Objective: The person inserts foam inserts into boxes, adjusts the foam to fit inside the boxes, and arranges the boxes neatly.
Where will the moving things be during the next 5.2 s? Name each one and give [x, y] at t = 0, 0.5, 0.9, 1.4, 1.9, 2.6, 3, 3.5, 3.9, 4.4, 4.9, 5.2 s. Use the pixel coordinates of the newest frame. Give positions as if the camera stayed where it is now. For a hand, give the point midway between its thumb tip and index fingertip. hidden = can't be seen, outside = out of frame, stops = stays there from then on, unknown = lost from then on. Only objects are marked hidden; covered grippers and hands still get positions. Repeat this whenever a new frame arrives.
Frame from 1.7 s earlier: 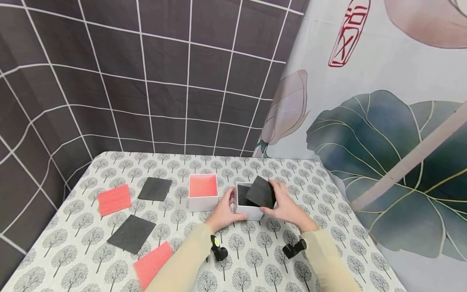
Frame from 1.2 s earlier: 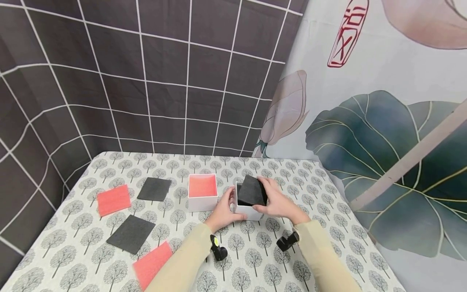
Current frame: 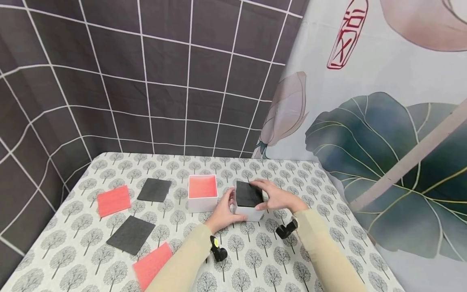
left hand: [244, 202] [246, 202] [244, 202] [245, 202] [245, 202] [242, 205] [240, 214] [230, 226] [200, 226] [163, 228] [139, 233] [137, 235]
right hand: [255, 195] [243, 195] [245, 195] [244, 198] [245, 197] [262, 193] [263, 198] [261, 199] stops

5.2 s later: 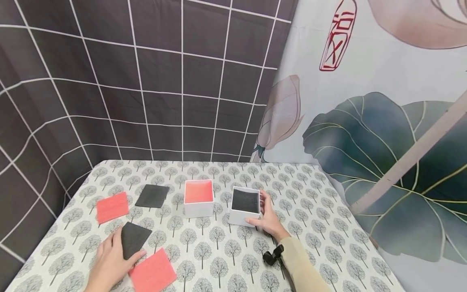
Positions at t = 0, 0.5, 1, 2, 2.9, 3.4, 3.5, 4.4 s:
black foam square: [134, 239] [134, 238] [135, 236] [138, 232] [181, 232] [204, 231] [207, 232] [234, 215]

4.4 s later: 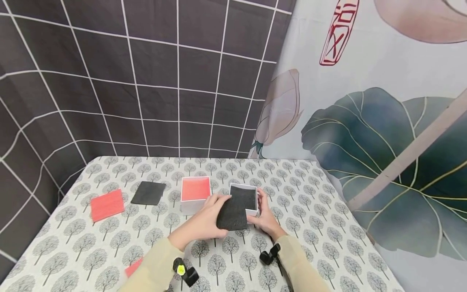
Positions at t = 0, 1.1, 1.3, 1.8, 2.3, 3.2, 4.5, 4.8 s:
black foam square: [232, 213] [245, 193] [246, 194] [247, 194] [249, 194] [251, 198] [242, 197] [242, 197]
left hand: [232, 214] [246, 193] [247, 194] [247, 194] [256, 196] [257, 202] [241, 185] [238, 192]

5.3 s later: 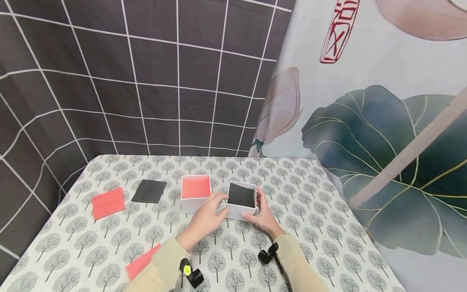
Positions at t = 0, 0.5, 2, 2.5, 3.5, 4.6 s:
black foam square: [149, 191] [149, 191] [153, 190] [153, 189] [158, 187] [160, 197]
left hand: [232, 203] [216, 212] [160, 187] [156, 188] [157, 192] [158, 200]

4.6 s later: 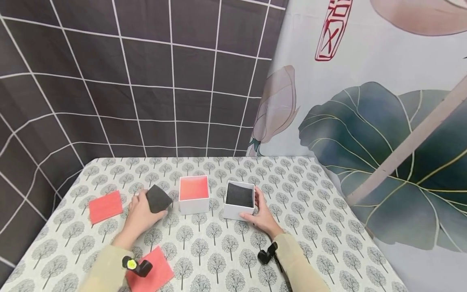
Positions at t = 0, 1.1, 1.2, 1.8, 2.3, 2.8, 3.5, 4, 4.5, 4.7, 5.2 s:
black foam square: [158, 200] [177, 228] [180, 231] [199, 237] [215, 232] [228, 215] [241, 194] stops
left hand: [155, 202] [177, 231] [180, 234] [200, 238] [217, 232] [231, 215] [243, 194] [247, 193] [249, 194] [250, 194] [237, 192]

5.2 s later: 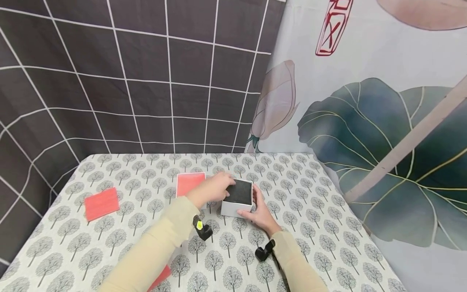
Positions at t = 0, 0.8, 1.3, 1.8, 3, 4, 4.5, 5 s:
red foam square: [161, 277] [161, 277] [161, 277] [161, 277] [161, 277] [153, 268] stops
left hand: [235, 189] [232, 195] [236, 195] [236, 192] [186, 234] [154, 272] stops
right hand: [248, 198] [248, 198] [247, 197] [247, 197] [251, 191] [204, 193] [200, 192] [198, 190]

